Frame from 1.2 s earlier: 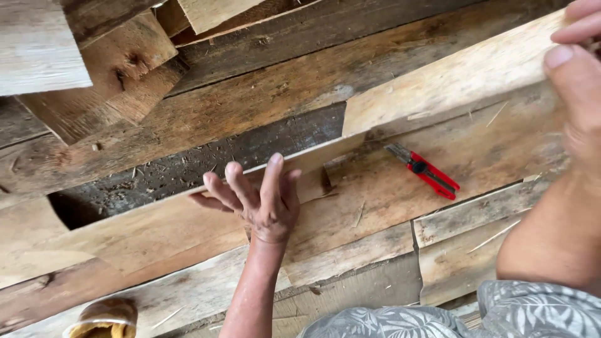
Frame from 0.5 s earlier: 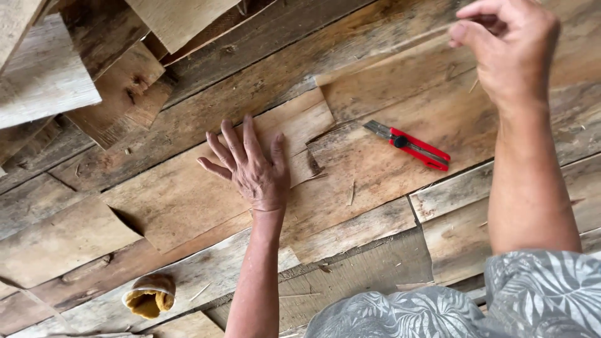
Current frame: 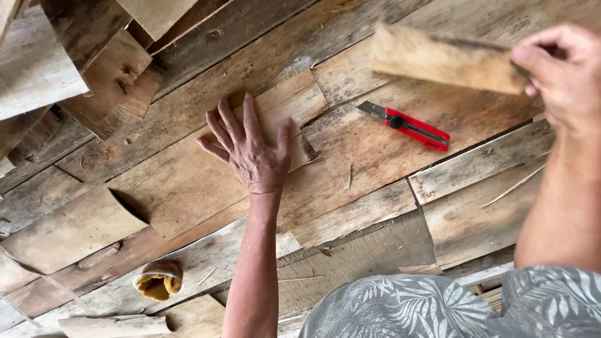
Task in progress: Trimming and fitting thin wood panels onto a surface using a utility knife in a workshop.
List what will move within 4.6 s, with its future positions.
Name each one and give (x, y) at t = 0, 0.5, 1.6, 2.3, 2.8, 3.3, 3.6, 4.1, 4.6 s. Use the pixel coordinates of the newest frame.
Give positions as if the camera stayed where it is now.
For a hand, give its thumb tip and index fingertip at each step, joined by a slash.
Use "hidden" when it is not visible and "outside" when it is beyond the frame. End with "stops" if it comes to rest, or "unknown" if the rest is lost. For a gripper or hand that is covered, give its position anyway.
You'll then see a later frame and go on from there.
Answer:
wide tan wood veneer panel: (216, 161) (228, 160) (232, 155) (222, 155) (224, 151) (221, 150) (215, 157) (213, 155) (218, 160)
short dark-stained veneer offcut: (453, 61) (467, 88) stops
thin curved wood sliver: hidden hidden hidden hidden (340, 38) (363, 15) stops
left hand: (286, 120)/(245, 98) (291, 126)/(250, 101) (291, 122)/(257, 97) (290, 122)/(256, 97) (291, 121)/(257, 99) (290, 118)/(257, 98) (291, 117)/(256, 95) (291, 120)/(258, 97) (294, 121)/(264, 94)
right hand: (510, 47)/(519, 47) (340, 114)/(336, 97) (330, 103)/(317, 70) (316, 67)/(314, 63) (360, 16)/(355, 23) (319, 70)/(318, 61) (309, 74)/(305, 66) (309, 73)/(304, 69) (319, 79)/(312, 70)

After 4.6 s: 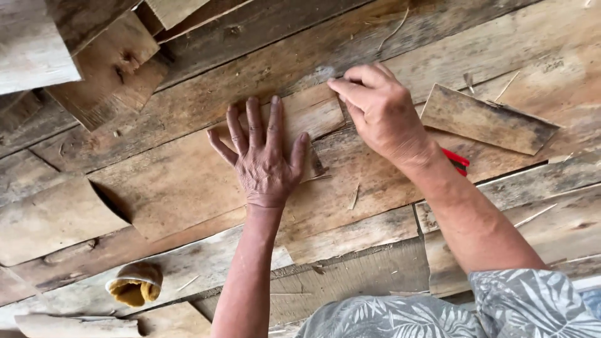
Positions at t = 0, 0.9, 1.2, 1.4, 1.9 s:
right hand: (339, 91)/(334, 81) (338, 78)/(334, 79) (335, 80)/(334, 81) (334, 81)/(333, 81) (330, 91)/(330, 80)

